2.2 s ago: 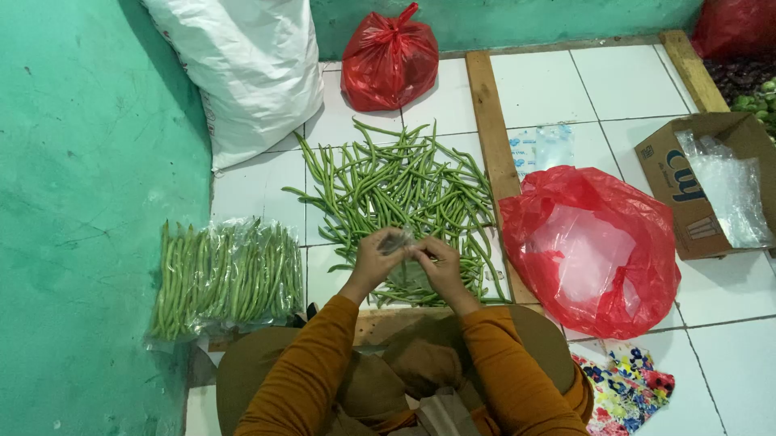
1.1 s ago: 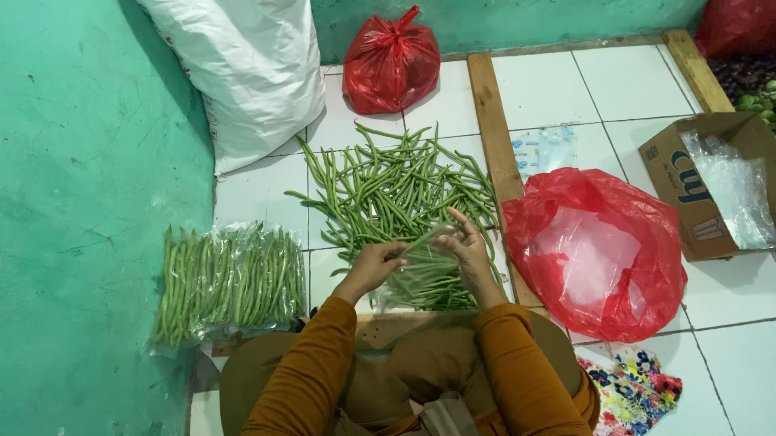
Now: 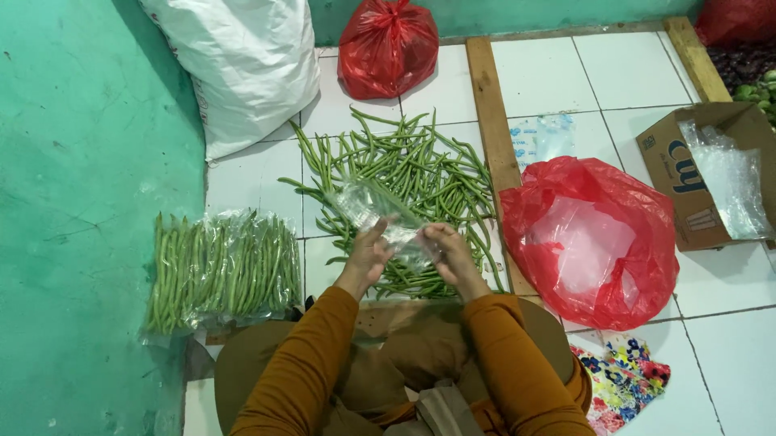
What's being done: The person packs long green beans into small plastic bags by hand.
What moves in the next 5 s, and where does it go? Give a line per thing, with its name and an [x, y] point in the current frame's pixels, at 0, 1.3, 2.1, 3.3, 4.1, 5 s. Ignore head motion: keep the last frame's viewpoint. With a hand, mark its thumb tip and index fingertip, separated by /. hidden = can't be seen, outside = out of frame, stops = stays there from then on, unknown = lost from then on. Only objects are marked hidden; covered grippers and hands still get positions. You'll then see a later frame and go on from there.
clear plastic bag with green beans: [382, 219] [342, 219] [321, 217] [325, 217] [357, 217] [371, 220]
long green bean: hidden hidden [423, 204] [405, 215] [381, 217] [378, 214]
left hand: [391, 212]/[396, 217] [341, 207]/[328, 205] [315, 208]/[310, 206] [322, 207]/[312, 205] [369, 216]/[346, 203] [394, 241]/[378, 203]
right hand: [429, 229]/[428, 226] [441, 256]/[444, 255] [456, 215]/[457, 208] [437, 222]/[439, 217] [415, 233]/[415, 225] [412, 238]/[426, 217]

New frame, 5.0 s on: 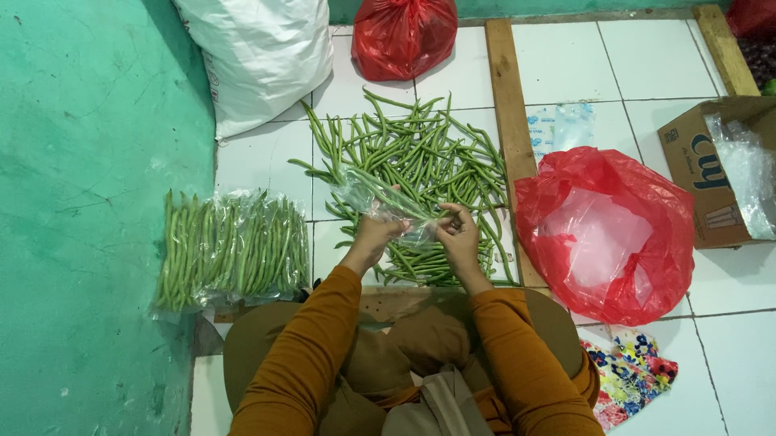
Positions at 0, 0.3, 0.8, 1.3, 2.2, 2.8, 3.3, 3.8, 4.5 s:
clear plastic bag with green beans: [386, 205] [379, 205] [358, 202] [360, 201] [338, 198] [341, 199] [375, 202] [372, 203] [385, 205]
long green bean: hidden hidden hidden hidden [445, 210] [443, 198] [399, 202] [390, 204] [391, 205]
left hand: [408, 226]/[393, 187] [394, 202]/[392, 203] [357, 187]/[352, 189] [361, 189]/[355, 192] [342, 193]/[332, 193] [353, 195]/[336, 188] [401, 205]/[388, 201] [393, 206]/[370, 197] [407, 217]/[385, 195]
right hand: [427, 224]/[441, 204] [424, 227]/[427, 213] [447, 232]/[444, 220] [447, 242]/[451, 232] [479, 202]/[477, 199] [485, 197]/[483, 194] [434, 217]/[439, 205] [437, 218]/[435, 208] [430, 220]/[439, 205]

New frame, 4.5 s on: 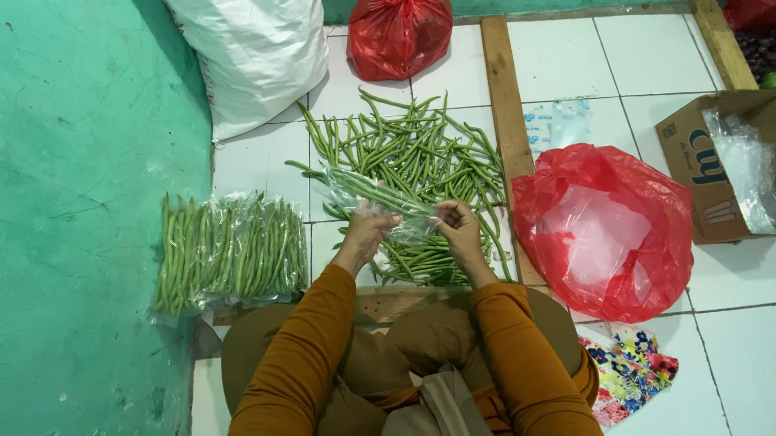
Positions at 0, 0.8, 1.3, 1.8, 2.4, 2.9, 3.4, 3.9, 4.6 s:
clear plastic bag with green beans: [382, 203] [363, 200] [363, 200] [359, 199] [350, 199] [343, 198] [359, 196] [363, 198] [382, 202]
long green bean: hidden hidden hidden [428, 216] [447, 197] [445, 192] [414, 196] [383, 202] [384, 205]
left hand: [404, 215]/[382, 193] [369, 197]/[360, 193] [367, 197]/[367, 196] [364, 197]/[365, 196] [356, 195]/[353, 190] [351, 193]/[345, 190] [382, 202]/[364, 196] [371, 197]/[359, 190] [401, 214]/[391, 203]
right hand: [427, 217]/[436, 203] [425, 245]/[419, 234] [428, 239]/[424, 234] [446, 213]/[446, 210] [484, 199]/[486, 194] [487, 197]/[489, 194] [456, 204]/[458, 198] [426, 218]/[432, 204] [423, 225]/[433, 219]

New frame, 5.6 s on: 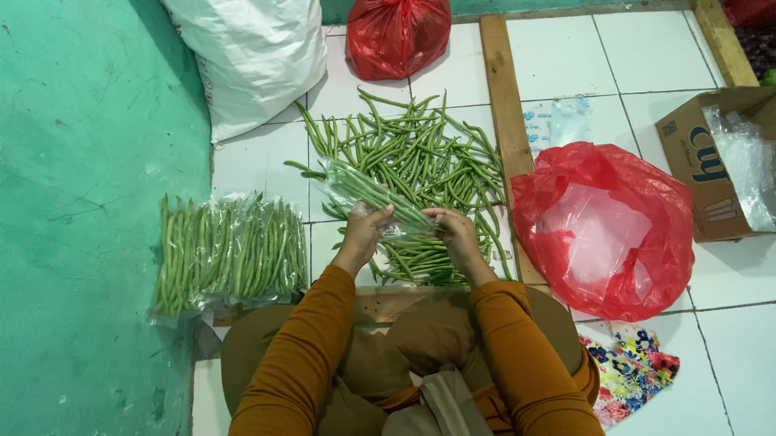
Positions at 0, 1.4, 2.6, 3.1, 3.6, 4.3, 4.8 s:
clear plastic bag with green beans: [376, 200] [360, 196] [344, 192] [341, 193] [342, 192] [353, 190] [348, 188]
long green bean: hidden hidden [430, 198] [445, 179] [446, 185] [433, 190] [441, 191]
left hand: [393, 203]/[381, 204] [359, 194]/[363, 193] [337, 189]/[344, 192] [331, 191]/[338, 193] [328, 191]/[343, 190] [362, 207]/[358, 201] [362, 212]/[355, 201]
right hand: [436, 216]/[423, 208] [430, 247]/[430, 234] [454, 201]/[452, 200] [498, 191]/[491, 194] [504, 192]/[493, 195] [484, 194]/[475, 198] [491, 194]/[481, 196]

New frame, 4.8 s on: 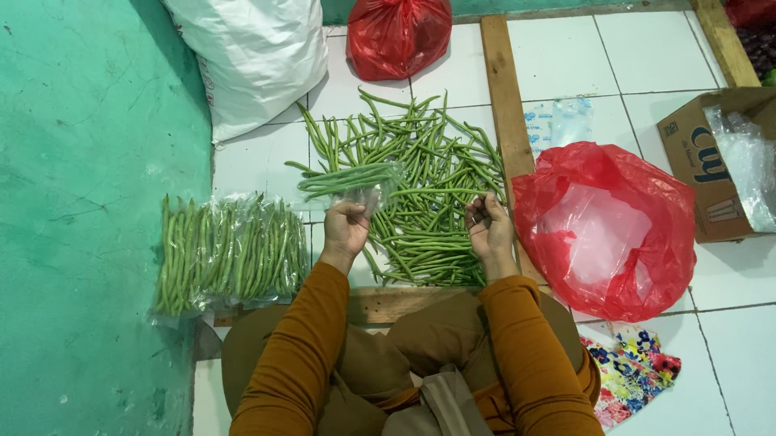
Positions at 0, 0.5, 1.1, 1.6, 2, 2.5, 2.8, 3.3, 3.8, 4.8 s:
clear plastic bag with green beans: [349, 188] [350, 189] [350, 189] [354, 189] [353, 189] [350, 189] [346, 189] [347, 190] [372, 197] [382, 205]
long green bean: [441, 190] [447, 184] [450, 178] [437, 195] [437, 193] [425, 192] [420, 210] [438, 189] [396, 199] [386, 205]
left hand: [362, 211]/[355, 201] [364, 210]/[356, 206] [362, 210]/[351, 208] [375, 210]/[366, 202] [378, 210]/[368, 200] [374, 210]/[366, 202] [375, 209]/[367, 198] [377, 208]/[367, 196] [400, 217]/[389, 224] [409, 236]/[393, 182]
right hand: [492, 194]/[482, 196] [500, 192]/[488, 196] [502, 192]/[491, 195] [486, 194]/[478, 197] [489, 193]/[480, 195] [473, 196]/[468, 197] [450, 212]/[448, 209] [464, 201]/[462, 193] [443, 216]/[435, 204] [438, 216]/[442, 210]

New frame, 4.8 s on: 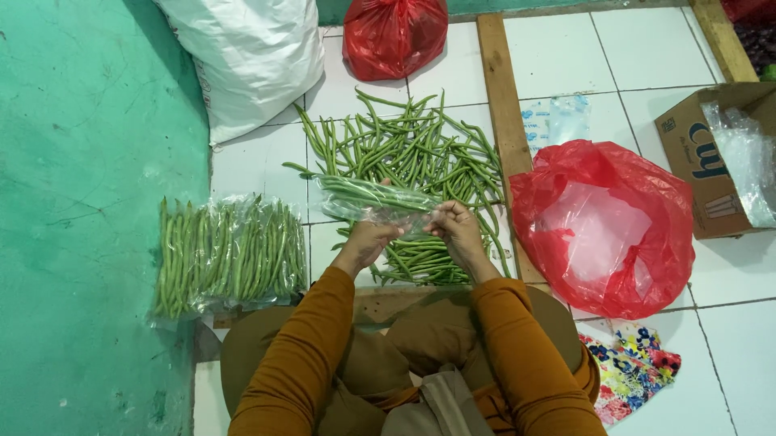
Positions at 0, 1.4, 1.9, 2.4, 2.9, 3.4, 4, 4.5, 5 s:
clear plastic bag with green beans: [378, 203] [422, 245] [403, 220] [399, 206] [381, 193] [383, 194] [397, 200] [411, 205] [417, 211]
long green bean: hidden hidden hidden hidden hidden hidden [475, 182] [509, 173] [465, 185]
left hand: [406, 234]/[389, 181] [425, 260]/[424, 238] [417, 222]/[397, 207] [409, 210]/[400, 208] [389, 196]/[378, 206] [389, 201]/[380, 196] [393, 212]/[391, 201] [398, 216]/[396, 207] [409, 223]/[409, 216]
right hand: [435, 214]/[438, 208] [448, 218]/[450, 201] [406, 238]/[408, 221] [418, 217]/[416, 205] [425, 246]/[423, 236] [418, 246]/[418, 239] [469, 183]/[475, 178] [532, 178]/[542, 171] [462, 186]/[518, 157]

